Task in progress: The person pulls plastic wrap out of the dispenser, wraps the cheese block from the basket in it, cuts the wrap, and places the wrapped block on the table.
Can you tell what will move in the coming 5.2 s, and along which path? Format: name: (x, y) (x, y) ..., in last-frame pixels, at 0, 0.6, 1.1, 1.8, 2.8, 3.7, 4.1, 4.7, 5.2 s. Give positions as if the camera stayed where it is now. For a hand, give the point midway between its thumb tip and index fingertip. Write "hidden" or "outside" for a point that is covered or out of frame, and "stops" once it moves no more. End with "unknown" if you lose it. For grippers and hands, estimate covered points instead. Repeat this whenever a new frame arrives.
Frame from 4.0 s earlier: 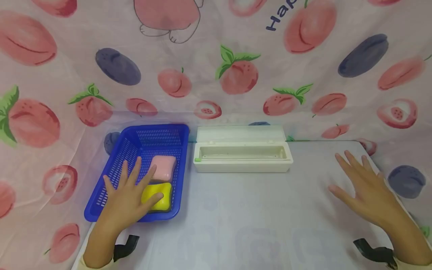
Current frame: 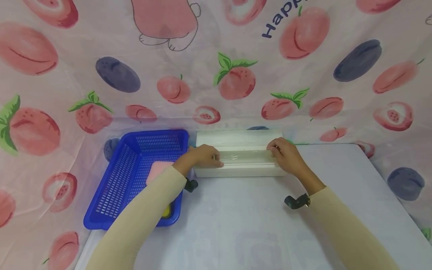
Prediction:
clear plastic wrap sheet: (243, 157) (241, 157) (240, 157) (241, 156) (244, 155) (244, 169) (246, 174) (248, 173) (250, 181)
left hand: (220, 165) (213, 158) (213, 151) (209, 153) (207, 153) (205, 174) (207, 185) (204, 184) (201, 196)
right hand: (270, 148) (267, 151) (265, 162) (273, 156) (281, 158) (288, 174) (293, 182) (298, 180) (309, 192)

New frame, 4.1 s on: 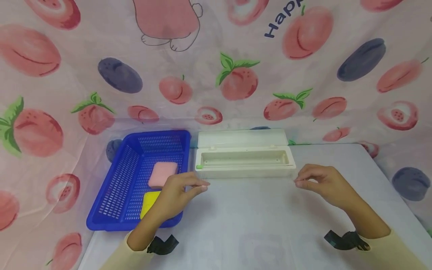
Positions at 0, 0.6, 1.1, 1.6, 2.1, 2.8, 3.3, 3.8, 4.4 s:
clear plastic wrap sheet: (249, 175) (250, 174) (253, 182) (253, 207) (251, 216) stops
left hand: (209, 186) (206, 185) (203, 197) (203, 243) (212, 261) (221, 238) (219, 243) (218, 250) (225, 237)
right hand: (296, 183) (302, 181) (313, 193) (319, 226) (309, 249) (286, 230) (280, 234) (285, 219) (284, 229)

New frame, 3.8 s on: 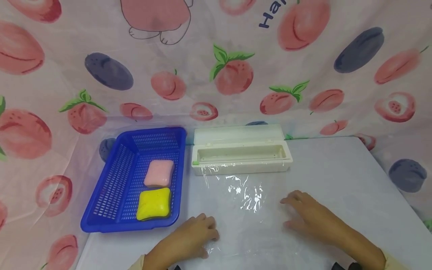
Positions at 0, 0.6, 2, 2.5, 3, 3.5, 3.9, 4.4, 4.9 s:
yellow cheese block: (154, 203) (154, 203) (154, 203) (154, 203) (151, 205) (152, 205) (149, 196) (184, 190) (240, 200)
left hand: (217, 247) (223, 234) (183, 201) (146, 191) (147, 195) (147, 194) (139, 185) (170, 180) (228, 190)
right hand: (283, 215) (282, 224) (285, 224) stops

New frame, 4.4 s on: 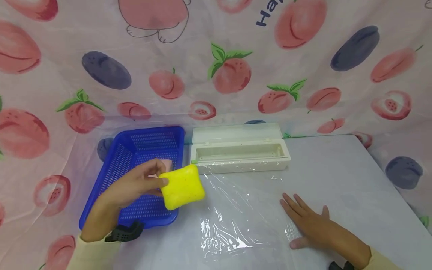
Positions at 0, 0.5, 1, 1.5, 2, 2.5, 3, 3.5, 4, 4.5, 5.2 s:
yellow cheese block: (182, 187) (238, 197) (248, 208) stops
clear plastic wrap sheet: (245, 211) (245, 211) (245, 211) (245, 211) (245, 211) (245, 211) (245, 211) (245, 209) (246, 205) (246, 199) (245, 199)
left hand: (168, 179) (227, 188) (238, 197) (237, 199) (240, 202) (231, 213) (213, 255) (211, 248) (211, 230) (208, 214) (209, 211)

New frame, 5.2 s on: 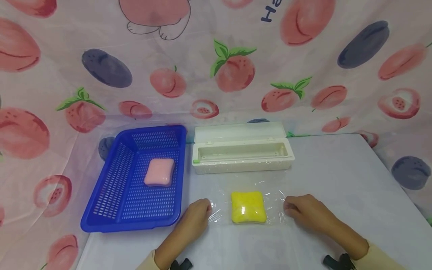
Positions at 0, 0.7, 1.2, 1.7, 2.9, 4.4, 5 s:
yellow cheese block: (248, 207) (248, 207) (248, 207) (249, 206) (247, 201) (245, 181) (245, 177)
clear plastic wrap sheet: (248, 199) (248, 198) (248, 199) (248, 198) (247, 193) (246, 181) (245, 178)
left hand: (211, 211) (237, 217) (243, 219) (244, 210) (242, 200) (237, 173) (236, 171)
right hand: (286, 214) (269, 211) (261, 219) (258, 216) (255, 197) (254, 172) (252, 168)

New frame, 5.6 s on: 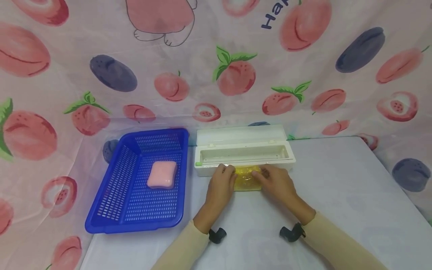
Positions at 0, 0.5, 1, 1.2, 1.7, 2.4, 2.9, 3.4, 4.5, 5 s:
clear plastic wrap sheet: (246, 178) (237, 178) stops
green slide cutter: (198, 164) (198, 164) (198, 164) (198, 164) (198, 164) (199, 163) (202, 163) (212, 163) (237, 161) (243, 161)
left hand: (237, 173) (226, 179) (211, 176) (206, 172) (204, 167) stops
right hand: (255, 172) (259, 168) (232, 161) (220, 161) (203, 161) (204, 163) (208, 162) (216, 160) (241, 160) (247, 161)

